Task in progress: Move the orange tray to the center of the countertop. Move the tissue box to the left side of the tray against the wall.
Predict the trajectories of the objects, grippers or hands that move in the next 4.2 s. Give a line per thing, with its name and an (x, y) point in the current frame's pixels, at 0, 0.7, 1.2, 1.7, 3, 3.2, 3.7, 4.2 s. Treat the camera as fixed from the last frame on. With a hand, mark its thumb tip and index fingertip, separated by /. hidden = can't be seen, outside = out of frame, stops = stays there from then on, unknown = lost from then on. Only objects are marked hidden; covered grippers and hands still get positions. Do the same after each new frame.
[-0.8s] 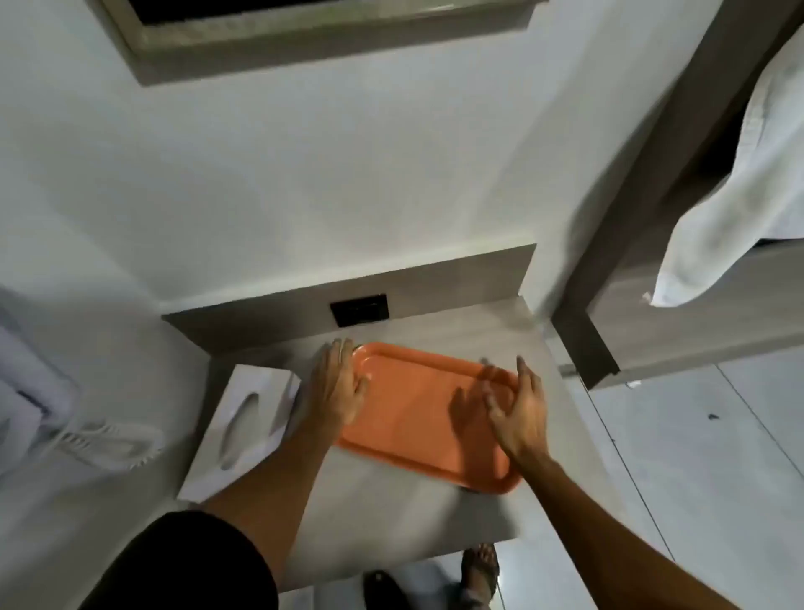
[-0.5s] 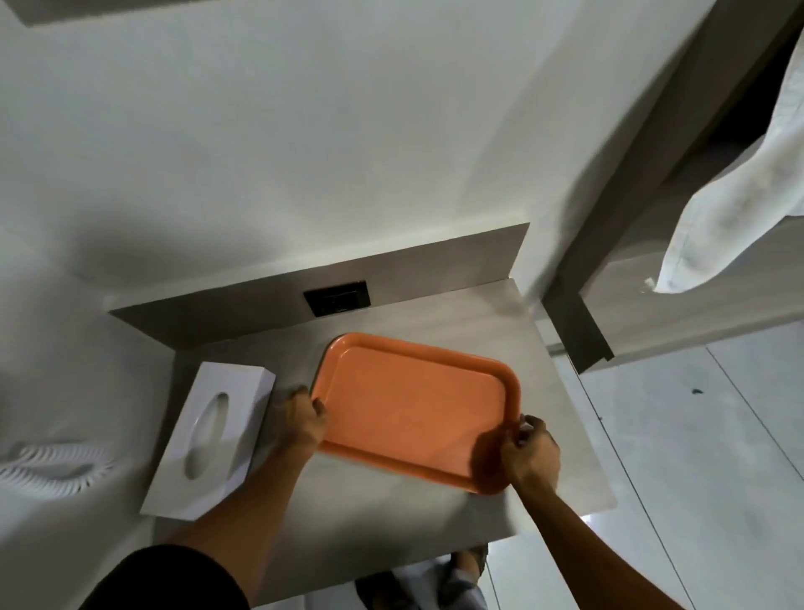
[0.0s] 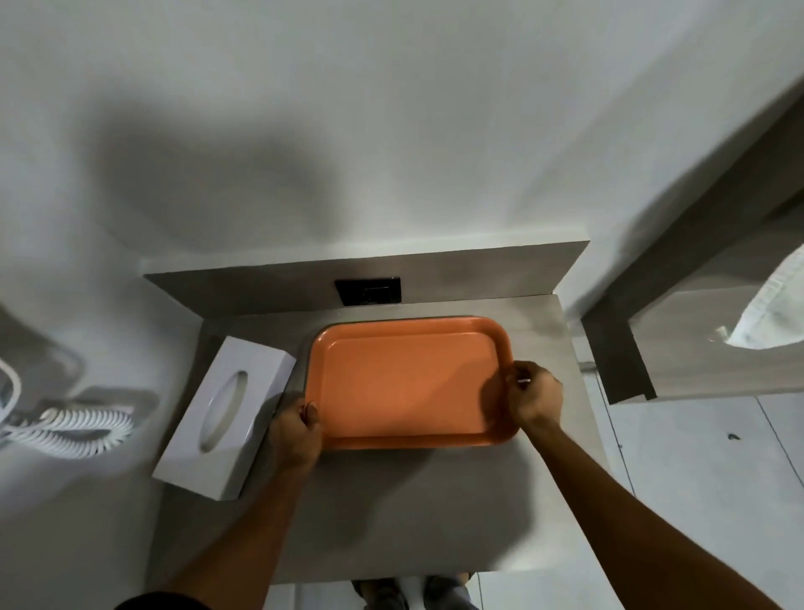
orange plastic tray: (410, 382) (410, 380) (408, 361) stops
white tissue box: (226, 414) (226, 414) (226, 414) (226, 414) (220, 372) (217, 364) (211, 364) (209, 364)
left hand: (311, 409)/(313, 417) (392, 490)/(377, 437) (389, 464)/(375, 416) (345, 425)/(312, 386) (257, 392)/(185, 378) (255, 385)/(184, 372) (247, 382)/(187, 368) (242, 406)/(181, 389)
right hand: (517, 378)/(513, 370) (455, 480)/(453, 432) (451, 455)/(452, 410) (405, 470)/(405, 417) (299, 506)/(296, 451) (297, 505)/(296, 451) (266, 448)/(270, 406) (241, 387)/(238, 342)

